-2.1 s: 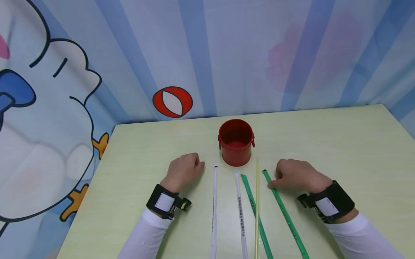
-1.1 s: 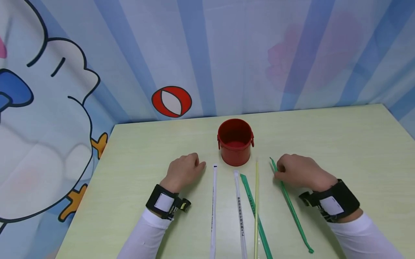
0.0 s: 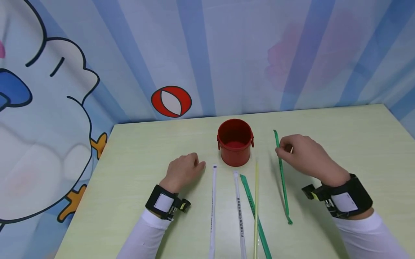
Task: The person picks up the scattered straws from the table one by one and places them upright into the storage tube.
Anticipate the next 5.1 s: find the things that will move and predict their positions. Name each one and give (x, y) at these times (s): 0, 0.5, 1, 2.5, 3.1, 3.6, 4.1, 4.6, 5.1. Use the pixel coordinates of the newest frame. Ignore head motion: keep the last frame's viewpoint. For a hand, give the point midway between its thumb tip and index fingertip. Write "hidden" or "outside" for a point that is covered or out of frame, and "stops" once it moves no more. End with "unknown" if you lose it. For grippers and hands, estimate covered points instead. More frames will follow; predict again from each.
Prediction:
green wrapped straw: (283, 177) (282, 162) (279, 144) (274, 104) (260, 114) (253, 123) (250, 127) (246, 128) (243, 124)
right hand: (273, 152) (275, 140) (278, 126) (281, 95) (265, 104) (257, 111) (252, 117) (252, 119) (257, 128)

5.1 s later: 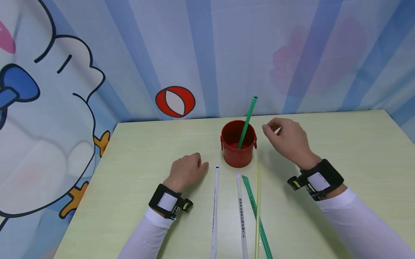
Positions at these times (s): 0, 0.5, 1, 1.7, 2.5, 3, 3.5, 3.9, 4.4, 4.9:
white wrapped straw: (215, 214) (215, 214) (215, 214) (215, 214) (210, 211) (208, 202) (205, 183) (207, 170) (207, 157) (204, 139)
left hand: (203, 164) (203, 164) (207, 164) (218, 179) (213, 176) (209, 170) (203, 154) (202, 144) (198, 134) (195, 123)
right hand: (260, 129) (266, 151) (269, 161) stops

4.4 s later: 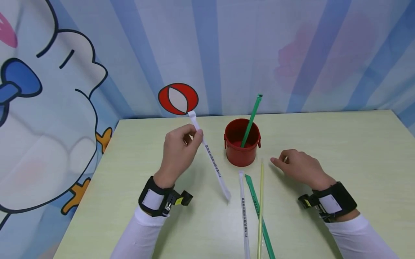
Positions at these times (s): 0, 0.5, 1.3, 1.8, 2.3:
white wrapped straw: (211, 156) (208, 137) (202, 124) (200, 114) hidden
left hand: (202, 133) (199, 121) (187, 111) (187, 109) unknown

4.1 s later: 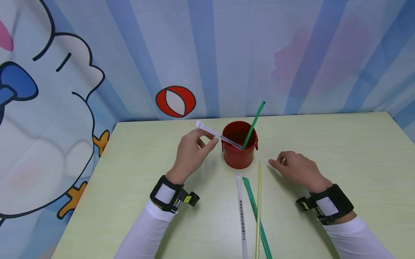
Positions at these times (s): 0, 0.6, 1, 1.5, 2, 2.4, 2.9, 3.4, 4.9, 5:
yellow straw: (259, 213) (259, 213) (259, 213) (259, 213) (259, 213) (259, 213) (259, 213) (265, 213) (275, 187) (277, 183)
left hand: (215, 138) (214, 157) (213, 166) stops
right hand: (269, 163) (270, 163) (270, 163) (268, 165) (258, 177) (256, 182) (255, 185) (258, 184) (275, 158) (277, 155)

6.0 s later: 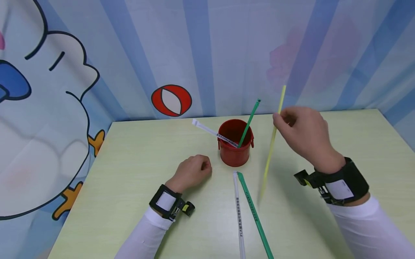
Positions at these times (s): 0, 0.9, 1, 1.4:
yellow straw: (272, 145) (282, 97) (284, 94) hidden
right hand: (270, 121) (282, 89) (285, 86) unknown

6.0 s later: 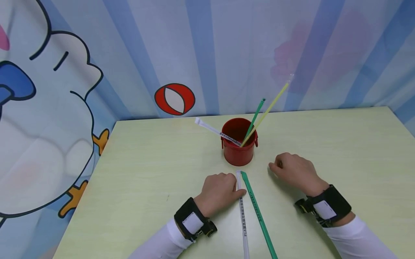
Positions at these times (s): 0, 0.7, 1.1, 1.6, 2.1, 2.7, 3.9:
white wrapped straw: (243, 218) (231, 217) (225, 207) (213, 186) (203, 164) (196, 143) (198, 120)
left hand: (235, 188) (230, 186) (223, 178) (208, 161) (197, 143) (186, 128) (189, 116)

